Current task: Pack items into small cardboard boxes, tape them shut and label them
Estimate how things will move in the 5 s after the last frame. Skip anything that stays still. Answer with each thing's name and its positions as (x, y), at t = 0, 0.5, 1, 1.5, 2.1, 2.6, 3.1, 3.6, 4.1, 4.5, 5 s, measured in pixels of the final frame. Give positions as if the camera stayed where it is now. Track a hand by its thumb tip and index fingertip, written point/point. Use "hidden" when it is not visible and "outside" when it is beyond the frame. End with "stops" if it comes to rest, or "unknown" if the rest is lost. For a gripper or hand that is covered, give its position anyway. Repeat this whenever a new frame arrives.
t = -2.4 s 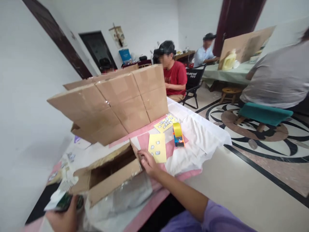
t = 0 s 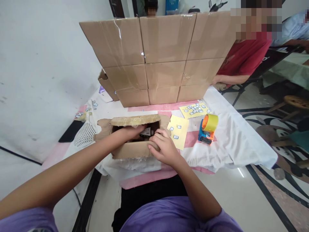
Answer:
small taped cardboard box: (136, 139) (135, 133) (136, 131) (137, 127) (138, 130) (136, 132) stops
white and dark green tube: (145, 133) (138, 132) (138, 132) hidden hidden hidden hidden hidden hidden hidden hidden
orange and blue tape dispenser with yellow roll: (208, 129) (208, 129) (208, 129) (208, 129) (209, 127) (204, 133) (190, 145) (200, 135) (198, 140) (197, 142) (191, 146)
strip of clear tape: hidden hidden hidden hidden hidden hidden hidden (197, 168) (190, 176) (191, 183) (188, 184)
left hand: (141, 138)/(147, 127) (136, 118)/(135, 117) (120, 142)/(115, 122) (121, 125)/(114, 119) (141, 135)/(141, 125) (170, 150)/(170, 146) (192, 156)/(190, 159) (198, 166)/(193, 170) (197, 178)/(188, 181) (198, 186)/(192, 185) (199, 183)/(189, 177)
right hand: (149, 146)/(149, 144) (150, 142)/(148, 141) (157, 138)/(164, 119) (166, 120)/(166, 110) (197, 128)/(203, 120) (206, 129)/(202, 127) (204, 149)/(191, 149) (226, 136)/(207, 134) (225, 141)/(208, 143) (226, 144)/(210, 150) (225, 146)/(207, 147)

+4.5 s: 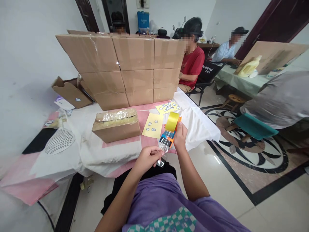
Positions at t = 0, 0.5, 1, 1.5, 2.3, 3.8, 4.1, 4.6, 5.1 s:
orange and blue tape dispenser with yellow roll: (170, 130) (170, 134) (171, 135) (170, 137) (168, 136) (159, 141) stops
strip of clear tape: (162, 153) (162, 156) (163, 155) (162, 153) (163, 156) (155, 160) stops
left hand: (165, 152)/(163, 155) (167, 152)/(164, 154) (165, 149)/(164, 154) (164, 151)/(163, 155) (166, 152)/(166, 157) (156, 153)/(156, 161) (157, 154)/(156, 164) stops
right hand: (180, 122)/(174, 129) (180, 122)/(172, 128) (181, 125)/(174, 131) (180, 126)/(173, 131) (178, 126)/(174, 131) (169, 128)/(161, 133) (170, 128)/(165, 133) stops

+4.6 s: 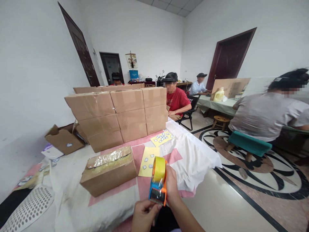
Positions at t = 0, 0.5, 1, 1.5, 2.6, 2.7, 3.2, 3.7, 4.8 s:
orange and blue tape dispenser with yellow roll: (158, 180) (159, 180) (162, 176) (163, 183) (172, 163) (173, 158) (171, 150) (171, 147) (171, 147)
strip of clear tape: (155, 213) (156, 214) (158, 212) (159, 220) (148, 221) (147, 221) (144, 216) (140, 210) (125, 196)
left hand: (160, 201)/(161, 211) (160, 200)/(159, 213) (160, 202)/(158, 217) (162, 207)/(162, 219) unknown
right hand: (165, 163)/(163, 170) (166, 163)/(164, 169) (170, 160)/(166, 167) (170, 165)/(167, 173) (180, 150)/(174, 154) (177, 147)/(172, 150) (174, 143)/(170, 145) (167, 154)/(168, 154) (127, 198)/(118, 195)

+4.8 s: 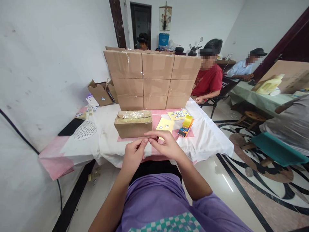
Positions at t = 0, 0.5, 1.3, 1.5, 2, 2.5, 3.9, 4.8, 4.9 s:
strip of clear tape: (147, 139) (139, 143) (134, 126) (133, 120) (119, 117) (120, 118) hidden hidden hidden
left hand: (147, 139)/(148, 147) (138, 141)/(141, 150) (125, 140)/(124, 137) (124, 135)/(122, 130) (121, 127)/(110, 118) (123, 127)/(122, 121) (123, 114)/(123, 111) (121, 113)/(119, 111) (120, 113)/(119, 111)
right hand: (149, 140)/(143, 136) (141, 141)/(137, 143) (142, 110)/(141, 107) (142, 103)/(143, 99) (121, 105)/(121, 103) (124, 114)/(120, 112) (145, 114)/(143, 113) (144, 114)/(141, 113) (144, 114)/(140, 112)

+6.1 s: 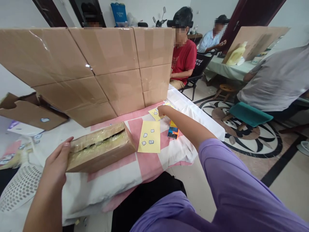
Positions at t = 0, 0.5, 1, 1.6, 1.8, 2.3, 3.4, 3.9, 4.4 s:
small taped cardboard box: (100, 148) (100, 148) (99, 148) (99, 148) (98, 148) (100, 148) (106, 140) (107, 144) (104, 154)
small blue-edged white label sticker: hidden (148, 115) (131, 135) (130, 135) (128, 134) (126, 136) (123, 141) (130, 141) (135, 138)
right hand: (157, 116)/(160, 115) (147, 117)/(146, 119) (133, 134)/(129, 136) (132, 136)/(129, 136) (130, 136)/(131, 135) (131, 141)/(124, 134) (126, 155)/(121, 153) (127, 154)/(125, 132) (122, 155)/(122, 113)

